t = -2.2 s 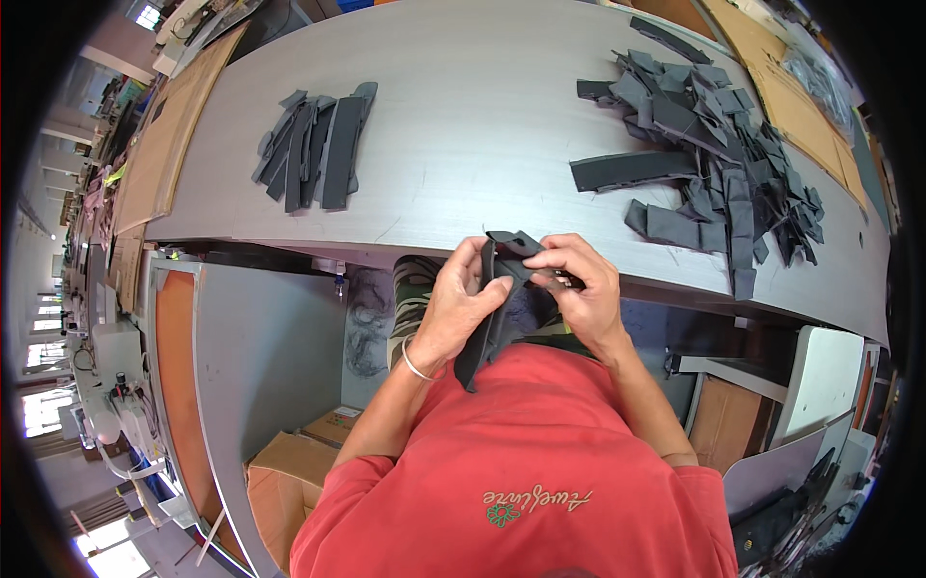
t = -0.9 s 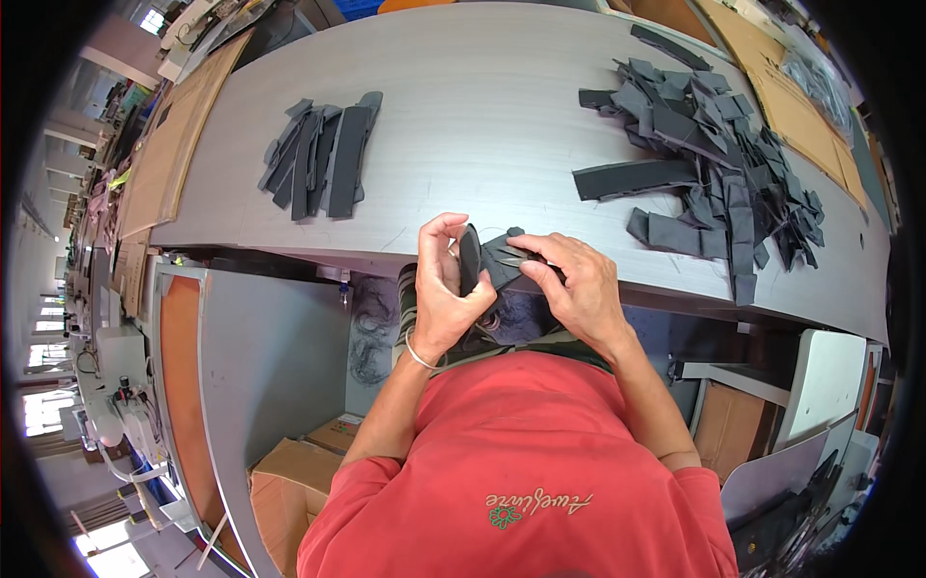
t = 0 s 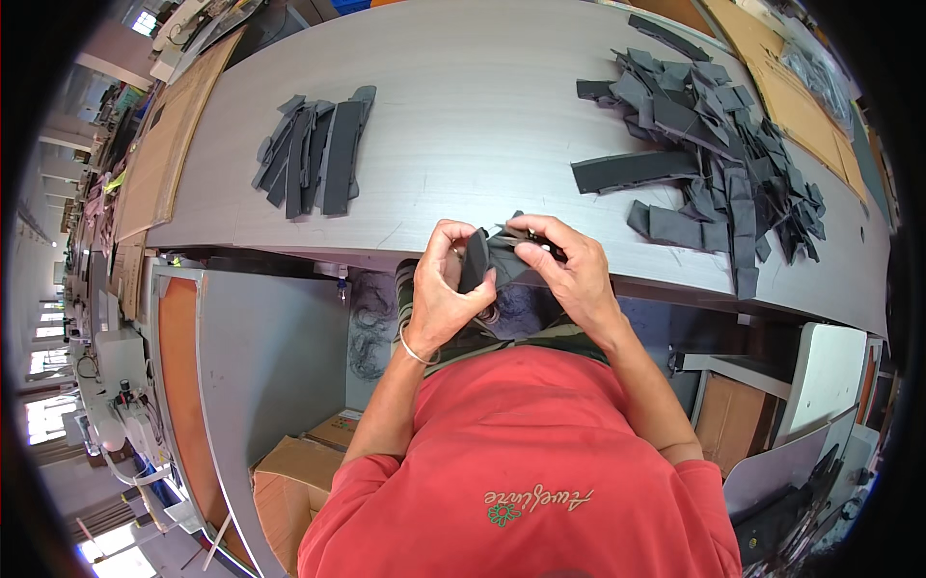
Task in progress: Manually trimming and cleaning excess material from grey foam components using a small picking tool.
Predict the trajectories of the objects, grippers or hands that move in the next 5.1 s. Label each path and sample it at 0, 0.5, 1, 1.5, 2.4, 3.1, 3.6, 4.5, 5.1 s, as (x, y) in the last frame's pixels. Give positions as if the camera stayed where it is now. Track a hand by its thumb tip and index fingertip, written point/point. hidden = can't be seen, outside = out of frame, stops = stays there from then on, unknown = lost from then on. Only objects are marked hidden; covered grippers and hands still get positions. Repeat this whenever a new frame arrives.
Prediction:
grey padded strap: (489, 260) (519, 249) (520, 260) (507, 260) (521, 278) (507, 278) (534, 280) (510, 275) (500, 269)
thread snips with yellow-green ribbon: (530, 240) (588, 233) (570, 259) (558, 278) (557, 223) (544, 228) (576, 217) (538, 251) (562, 250)
left hand: (491, 276)/(473, 226) (515, 297)/(484, 267) (514, 267)/(510, 259) (492, 249)/(497, 241) (512, 262)/(512, 261) (512, 260)/(503, 252) (542, 257)/(538, 251) (501, 254)/(498, 263) (491, 249)/(488, 259)
right hand: (514, 250)/(511, 221) (550, 241)/(555, 233) (530, 253)/(528, 238) (532, 278)/(521, 273) (529, 237)/(523, 243) (521, 234)/(515, 244) (551, 223)/(543, 224) (547, 256)/(536, 234) (562, 252)/(554, 234)

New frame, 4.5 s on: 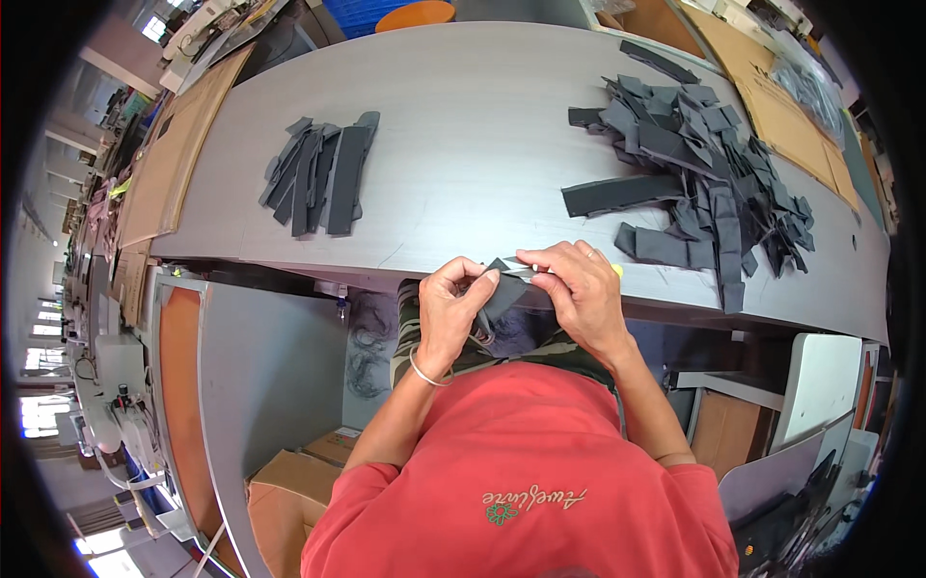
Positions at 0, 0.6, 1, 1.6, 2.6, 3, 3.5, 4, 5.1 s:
grey padded strap: (501, 293) (491, 288) (491, 284) (477, 224) (467, 217) (476, 222) (480, 224) (512, 247) (516, 232)
thread snips with yellow-green ribbon: (527, 270) (549, 269) (532, 267) (554, 267) (504, 293) (506, 297) (537, 280) (518, 309) (508, 263)
left hand: (492, 274)/(490, 282) (483, 269)/(481, 279) (483, 264)/(482, 269) (495, 271)/(477, 270) (508, 279)/(481, 275) (484, 287)/(488, 279) (485, 274)/(490, 255) stops
right hand: (535, 275)/(524, 255) (549, 271)/(542, 255) (539, 277)/(528, 263) (540, 278)/(538, 259) (515, 295)/(513, 287) (515, 299)/(515, 293) (507, 289)/(510, 274) (520, 299)/(509, 292) (518, 266)/(514, 250)

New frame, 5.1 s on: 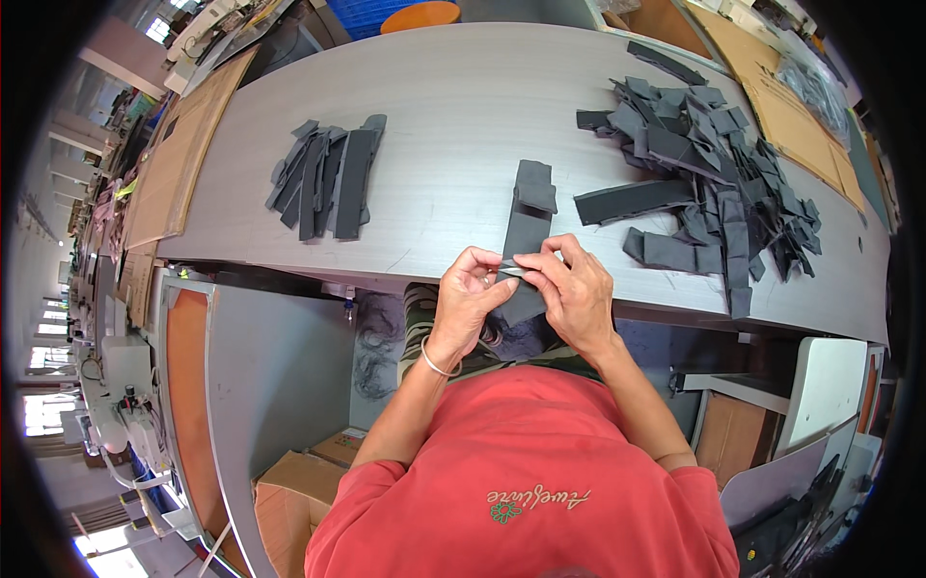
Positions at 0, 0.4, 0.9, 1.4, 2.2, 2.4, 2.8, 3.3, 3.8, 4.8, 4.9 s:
grey padded strap: (527, 238) (522, 229) (522, 227) (536, 222) (548, 219) (540, 222) (541, 224) (555, 214) (521, 228) (466, 209) (470, 216)
thread snips with yellow-green ribbon: (518, 270) (548, 280) (554, 287) (572, 271) (588, 269) (553, 287) (582, 305) (581, 303) (558, 312) (521, 304) (521, 308)
left hand: (512, 283)/(499, 259) (526, 293)/(519, 271) (522, 251)/(513, 215) (533, 249)/(515, 207) (522, 241)/(514, 216) (520, 237)/(509, 220) (507, 225)/(495, 213) (510, 252)/(507, 194) (477, 213)/(497, 213) (465, 281)/(465, 251) (465, 286)/(457, 272)
right hand: (528, 273)/(525, 256) (517, 284)/(530, 245) (535, 280)/(532, 247) (552, 262)/(557, 228) (561, 260)/(557, 259) (541, 289)/(547, 269) (564, 291)/(559, 279) (567, 298)/(565, 292) (571, 314)/(551, 300) (527, 304)/(521, 290) (527, 307)/(522, 296)

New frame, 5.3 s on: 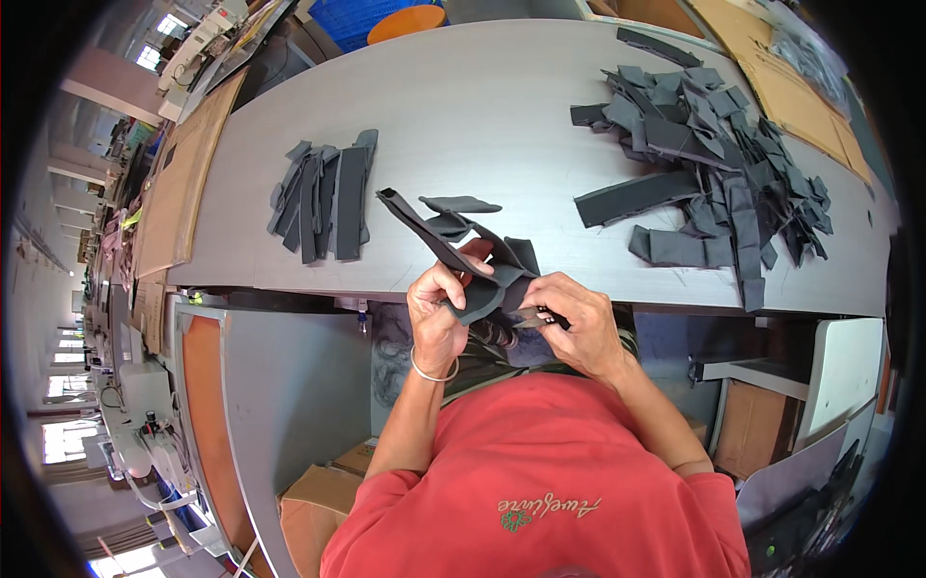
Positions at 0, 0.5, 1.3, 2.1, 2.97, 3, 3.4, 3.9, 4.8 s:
grey padded strap: (463, 257) (372, 183) (310, 197) (321, 184) stops
thread snips with yellow-green ribbon: (538, 318) (601, 278) (682, 247) (742, 244) (672, 180) (668, 181) (614, 173) (598, 176) (572, 240)
grey padded strap: (635, 197) (635, 197) (635, 197) (635, 197) (542, 120) (537, 140) (526, 199) (528, 219) (504, 251)
bunch of grey straps: (741, 230) (741, 230) (741, 230) (740, 208) (719, 170) (716, 168) (687, 156) stops
left hand: (470, 298)/(453, 309) (381, 234)/(370, 204) (302, 205)/(297, 188) (546, 245)/(562, 228) (500, 155)/(535, 175) (498, 170)/(535, 196) (481, 217)/(527, 232) (499, 238)/(536, 256) (510, 282)/(511, 260)
right hand: (538, 318)/(530, 305) (580, 278)/(576, 265) (678, 249)/(674, 226) (729, 239)/(752, 209) (666, 175)/(674, 131) (654, 180)/(665, 134) (619, 182)/(613, 156) (603, 183)/(599, 167) (562, 249)/(559, 217)

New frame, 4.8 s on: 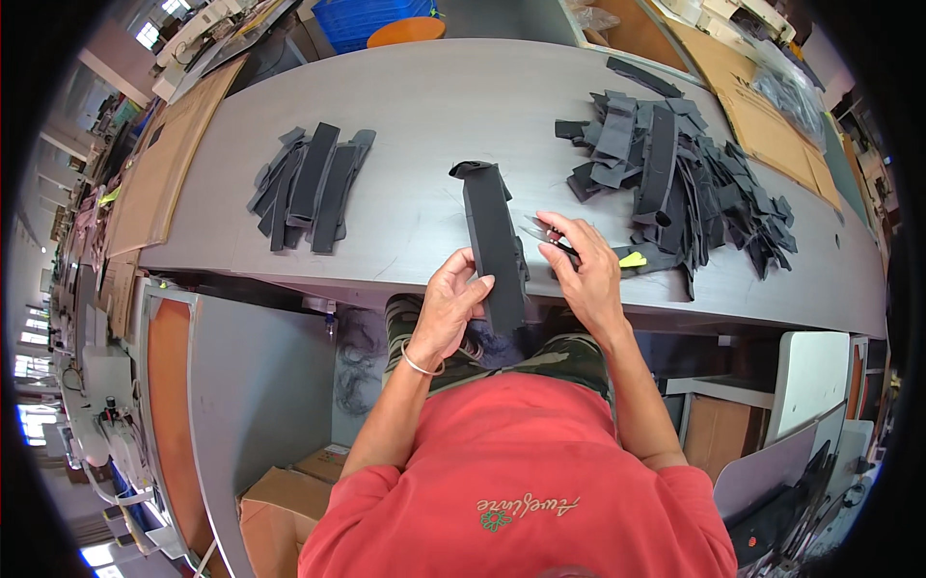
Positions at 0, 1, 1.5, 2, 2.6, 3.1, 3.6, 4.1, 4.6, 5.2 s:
thread snips with yellow-green ribbon: (554, 238) (549, 243) (520, 264) (526, 267) (607, 221) (597, 236) (551, 251) (500, 245) (508, 245) (505, 255)
grey padded strap: (492, 243) (485, 240) (470, 237) (483, 232) (532, 265) (516, 218) (439, 218) (453, 229) (463, 233) (463, 233)
left hand: (493, 276)/(494, 256) (487, 286)/(487, 258) (491, 277)/(480, 260) (495, 282)/(489, 249) (465, 298)/(491, 278) (511, 274)/(525, 248) (471, 246)/(465, 208) (475, 263)/(480, 223) (482, 270)/(489, 230) (484, 270)/(493, 230)
right hand: (543, 246)/(543, 216) (551, 245)/(546, 229) (525, 273)/(519, 255) (536, 275)/(529, 261) (576, 223)/(565, 220) (577, 220)/(569, 214) (517, 266)/(520, 231) (512, 247)/(502, 234) (517, 248)/(510, 234) (516, 255)/(506, 244)

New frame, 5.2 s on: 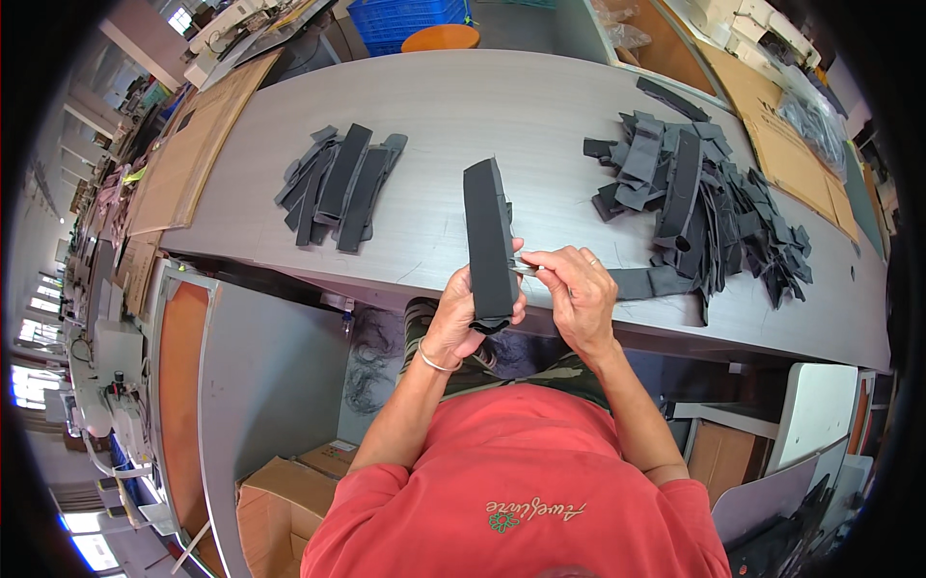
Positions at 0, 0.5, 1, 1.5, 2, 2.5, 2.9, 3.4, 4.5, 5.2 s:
thread snips with yellow-green ribbon: (528, 269) (528, 265) (558, 278) (595, 247) (560, 276) (560, 290) (563, 279) (557, 279) (540, 278) (539, 275)
grey padded strap: (489, 244) (491, 244) (503, 270) (530, 278) (528, 278) (528, 284) (524, 285) (527, 235) stops
left hand: (507, 282)/(517, 243) (510, 285)/(517, 244) (519, 295)/(520, 271) (525, 297)/(519, 277) (523, 284)/(520, 272) (525, 291)/(525, 279) (527, 296)/(517, 288) (509, 290)/(507, 276) (527, 284)/(524, 272) (521, 270)/(512, 270)
right hand: (538, 269)/(530, 258) (541, 266)/(535, 257) (535, 279)/(526, 265) (570, 242)/(561, 246) (565, 288)/(560, 265) (563, 297)/(557, 285) (558, 285)/(552, 267) (541, 286)/(534, 282) (533, 274)/(533, 267) (549, 279)/(550, 271)

